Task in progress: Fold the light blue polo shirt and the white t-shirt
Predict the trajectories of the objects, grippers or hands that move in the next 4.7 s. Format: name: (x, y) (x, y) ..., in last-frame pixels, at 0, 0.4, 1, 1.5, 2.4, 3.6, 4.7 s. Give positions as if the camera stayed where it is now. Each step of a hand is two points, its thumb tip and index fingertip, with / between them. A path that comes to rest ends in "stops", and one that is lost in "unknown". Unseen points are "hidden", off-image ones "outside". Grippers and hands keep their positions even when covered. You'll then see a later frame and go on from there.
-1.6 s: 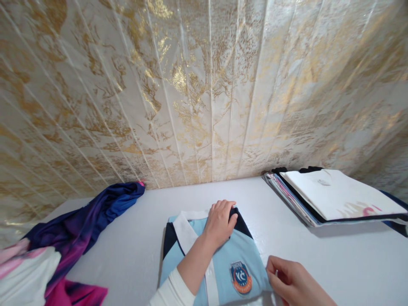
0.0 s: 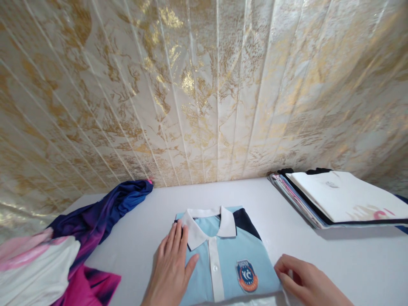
light blue polo shirt: (222, 257) (220, 255) (221, 254) (218, 255) (213, 254) (213, 250) (214, 256)
left hand: (194, 254)/(188, 227) (235, 239)/(245, 226) (258, 228)/(251, 226) (225, 264)/(225, 229) (185, 240)/(190, 221) (174, 224)/(172, 217) (169, 263)/(168, 285)
right hand: (278, 276)/(280, 285) (264, 267)/(276, 279) (266, 263)/(268, 263) (262, 261)/(254, 234) (219, 242)/(225, 219) (176, 214)/(175, 218) (178, 215)/(172, 216)

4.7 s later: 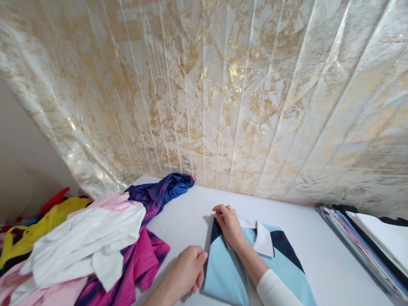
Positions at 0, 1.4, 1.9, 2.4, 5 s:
left hand: (209, 252)/(205, 270) (209, 249)/(215, 238) (221, 247)/(217, 226) (262, 235)/(271, 230) (268, 226)/(271, 225)
right hand: (218, 214)/(212, 212) (235, 216)/(231, 210) (239, 248)/(239, 228) (289, 236)/(284, 233) outside

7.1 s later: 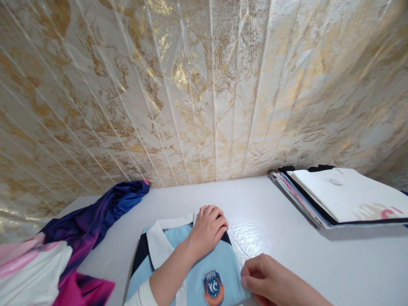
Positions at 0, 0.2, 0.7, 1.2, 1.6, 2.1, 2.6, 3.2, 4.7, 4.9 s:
light blue polo shirt: (187, 264) (190, 264) (196, 259) (194, 257) (195, 254) (198, 254) (198, 254) (198, 254) (194, 255) (198, 252)
left hand: (226, 227)/(227, 230) (228, 222)/(228, 224) (214, 237)/(219, 214) (167, 268)/(167, 239) (152, 268)/(153, 242) (140, 288)/(141, 296) (142, 286)/(143, 284) (143, 272)/(148, 275) (174, 249)/(173, 226) (186, 248)/(190, 227)
right hand: (247, 284)/(253, 294) (252, 288)/(257, 291) (246, 250)/(242, 252) (193, 256)/(197, 227) (196, 250)/(200, 225) (158, 250)/(161, 223) (159, 233)/(153, 218) (156, 221)/(156, 223) (208, 232)/(205, 216) (232, 211)/(229, 205)

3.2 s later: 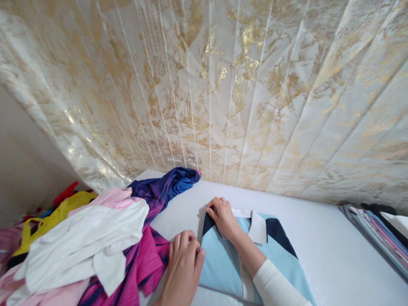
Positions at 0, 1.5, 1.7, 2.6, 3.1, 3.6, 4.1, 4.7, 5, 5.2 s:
light blue polo shirt: (250, 258) (243, 256) (249, 255) (249, 253) (248, 252) stops
left hand: (200, 248)/(201, 252) (222, 241)/(223, 219) (236, 245)/(242, 227) (255, 209)/(263, 212) (247, 213)/(257, 216) (247, 209)/(253, 213) (256, 209)/(258, 215) (249, 203)/(251, 208) (245, 217)/(251, 219) (249, 220)/(253, 222)
right hand: (208, 208)/(207, 211) (263, 240)/(258, 223) (295, 230)/(288, 223) (292, 239)/(284, 226) (274, 221)/(266, 210) (267, 225)/(259, 216) (267, 217)/(261, 219) stops

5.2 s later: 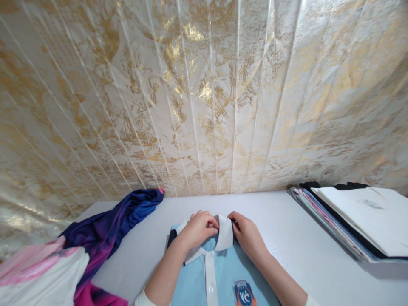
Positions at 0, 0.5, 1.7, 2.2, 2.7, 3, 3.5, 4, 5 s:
left hand: (215, 231)/(219, 232) (215, 232)/(219, 235) (210, 227)/(212, 231) (185, 197)/(182, 199) (116, 181)/(88, 175) (174, 192)/(177, 183) (210, 225)/(224, 213) (214, 217)/(219, 219) (213, 218)/(217, 217)
right hand: (233, 224)/(226, 225) (232, 224)/(226, 225) (233, 224)/(226, 225) (233, 224)/(227, 225) (236, 221)/(228, 220) (238, 221)/(233, 223) (243, 220)/(239, 223) (246, 218)/(244, 220) (236, 223)/(233, 220)

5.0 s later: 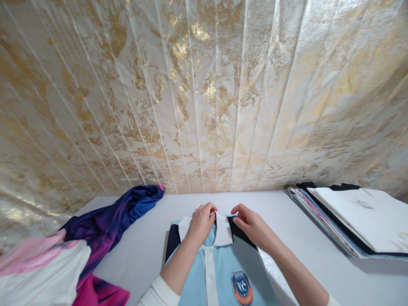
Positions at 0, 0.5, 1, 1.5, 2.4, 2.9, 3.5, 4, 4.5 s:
left hand: (213, 214)/(216, 214) (207, 218)/(208, 218) (200, 216)/(201, 217) (198, 218)/(198, 219) (243, 257)/(232, 226) (224, 224)/(220, 213) (221, 225)/(223, 217) (223, 225)/(222, 215) (220, 234)/(228, 220)
right hand: (235, 219)/(231, 217) (225, 229)/(217, 225) (219, 214)/(216, 211) (218, 217)/(218, 215) (244, 223)/(237, 218) (238, 219)/(235, 218) (239, 216)/(237, 220) (241, 241)/(236, 222) (226, 261)/(228, 236)

